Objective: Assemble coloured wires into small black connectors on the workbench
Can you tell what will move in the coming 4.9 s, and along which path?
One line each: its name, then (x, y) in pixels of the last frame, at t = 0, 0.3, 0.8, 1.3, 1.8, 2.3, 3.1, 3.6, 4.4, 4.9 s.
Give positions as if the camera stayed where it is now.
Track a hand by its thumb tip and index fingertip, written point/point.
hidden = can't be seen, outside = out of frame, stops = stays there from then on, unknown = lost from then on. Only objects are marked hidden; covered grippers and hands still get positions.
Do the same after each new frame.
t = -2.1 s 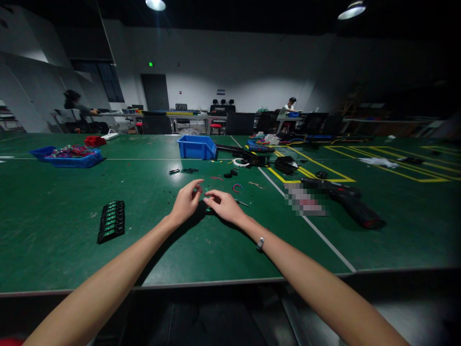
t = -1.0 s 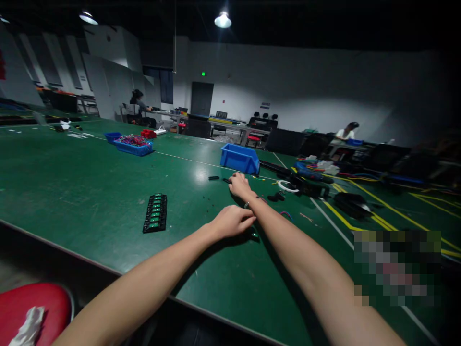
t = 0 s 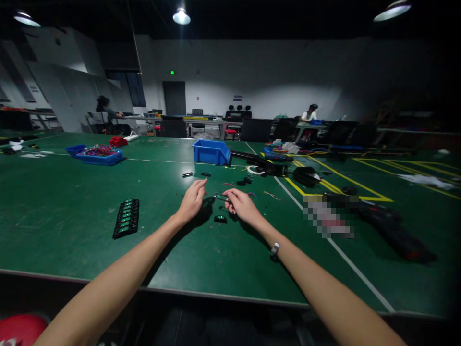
black plastic connector housing: (220, 197) (222, 198) (221, 199) (220, 202) (218, 208) (218, 208) (220, 210) (218, 212) stops
left hand: (204, 188)/(210, 182) (219, 201)/(220, 195) (219, 203)/(219, 199) (219, 199)/(217, 202) (218, 197)/(214, 208) (217, 198)/(212, 209) (219, 207)/(215, 210) (215, 200)/(215, 209) stops
right hand: (228, 191)/(224, 195) (227, 194)/(222, 197) (228, 194)/(222, 196) (221, 205)/(219, 202) (222, 203)/(219, 208) (223, 203)/(219, 207) (222, 212)/(220, 210) (222, 218)/(222, 214) (222, 221)/(221, 216) (222, 222)/(222, 217)

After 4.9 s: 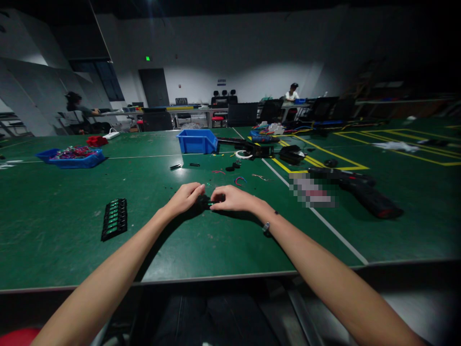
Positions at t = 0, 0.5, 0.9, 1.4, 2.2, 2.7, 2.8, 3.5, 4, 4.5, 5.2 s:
left hand: (204, 186)/(205, 196) (205, 187)/(205, 197) (205, 187)/(205, 197) (205, 188)/(204, 197) (206, 187)/(205, 197) (208, 195)/(205, 199) (207, 197)/(206, 200) (202, 202)/(207, 202) (201, 205)/(207, 202) stops
right hand: (212, 209)/(212, 205) (213, 209)/(212, 204) (213, 210)/(212, 205) (213, 211)/(213, 205) (213, 211)/(213, 205) (213, 207)/(214, 205) (212, 200)/(216, 203) (222, 202)/(218, 203) (224, 206)/(222, 208) stops

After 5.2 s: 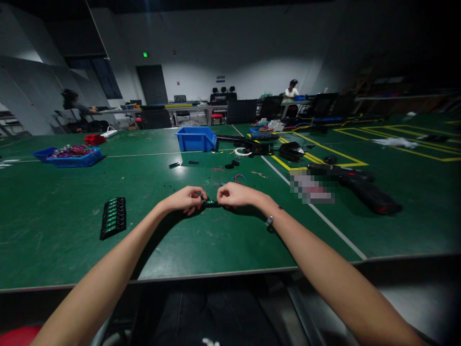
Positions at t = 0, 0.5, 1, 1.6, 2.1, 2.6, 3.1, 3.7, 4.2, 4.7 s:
left hand: (201, 204)/(208, 200) (201, 204)/(208, 200) (201, 204)/(207, 201) (201, 204)/(208, 201) (202, 204)/(207, 201) (205, 205)/(209, 201) (210, 206)/(210, 203) (210, 206)/(210, 203) stops

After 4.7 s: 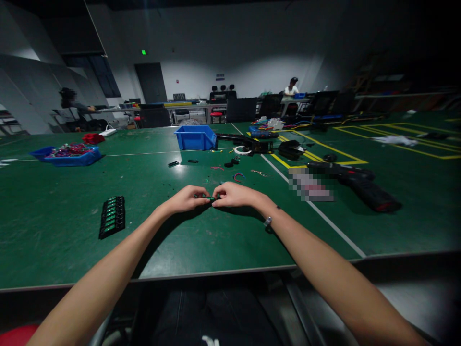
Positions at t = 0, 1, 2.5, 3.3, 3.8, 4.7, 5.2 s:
black plastic connector housing: (212, 200) (208, 195) (208, 190) (207, 185) (209, 186) (208, 191) (199, 191)
small green circuit board: (212, 199) (208, 195) (208, 189) (207, 184) (208, 185) (203, 189) (200, 191)
left hand: (210, 201)/(210, 202) (207, 193)/(204, 198) (205, 193)/(199, 197) (203, 189)/(203, 189) (203, 191)/(202, 190) (208, 193)/(206, 193) (199, 192)/(197, 192)
right hand: (216, 205)/(216, 205) (212, 201)/(213, 201) (212, 194)/(220, 199) (214, 190)/(214, 190) (210, 191)/(214, 192) (210, 195)/(210, 194) (208, 197)/(208, 192)

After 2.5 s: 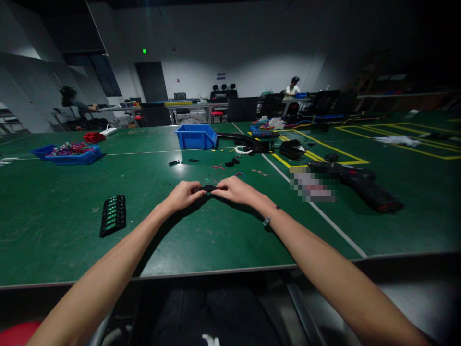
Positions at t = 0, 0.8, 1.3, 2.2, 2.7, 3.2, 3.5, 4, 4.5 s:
black plastic connector housing: (209, 189) (208, 184) (209, 185) (209, 190) (200, 191) (102, 184) (112, 192) stops
small green circuit board: (209, 188) (208, 183) (209, 184) (204, 188) (201, 191) (102, 183) (112, 192) stops
left hand: (206, 192)/(200, 196) (204, 189)/(203, 189) (204, 190)/(203, 189) (209, 192)/(207, 192) (200, 191)/(198, 191) (105, 183)/(104, 185) (112, 190)/(111, 191) stops
right hand: (213, 193)/(221, 198) (215, 189)/(215, 190) (211, 190)/(215, 191) (211, 194)/(211, 193) (208, 196)/(209, 191) (207, 196)/(207, 194) (206, 197)/(207, 197) (205, 199)/(207, 200) (205, 200)/(207, 202)

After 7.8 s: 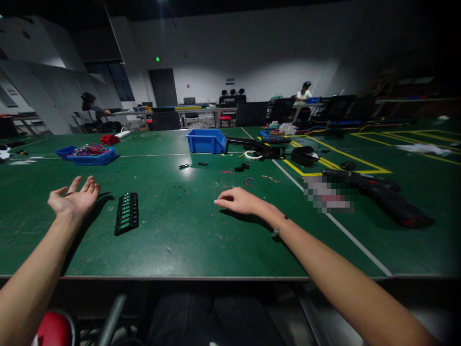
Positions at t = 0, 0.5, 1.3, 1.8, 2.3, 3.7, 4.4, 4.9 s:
left hand: (72, 187)/(80, 180) (120, 163)/(130, 157) (193, 162)/(200, 159) (192, 160)/(200, 157) (207, 173)/(209, 170) (229, 185)/(228, 181) (233, 184)/(235, 180) (229, 187)/(227, 188)
right hand: (216, 203)/(218, 207) (219, 198)/(217, 193) (220, 190)/(220, 161) (219, 190)/(217, 164) (232, 184)/(226, 180) (232, 178)/(229, 175) (236, 175)/(233, 171) (254, 173)/(251, 170)

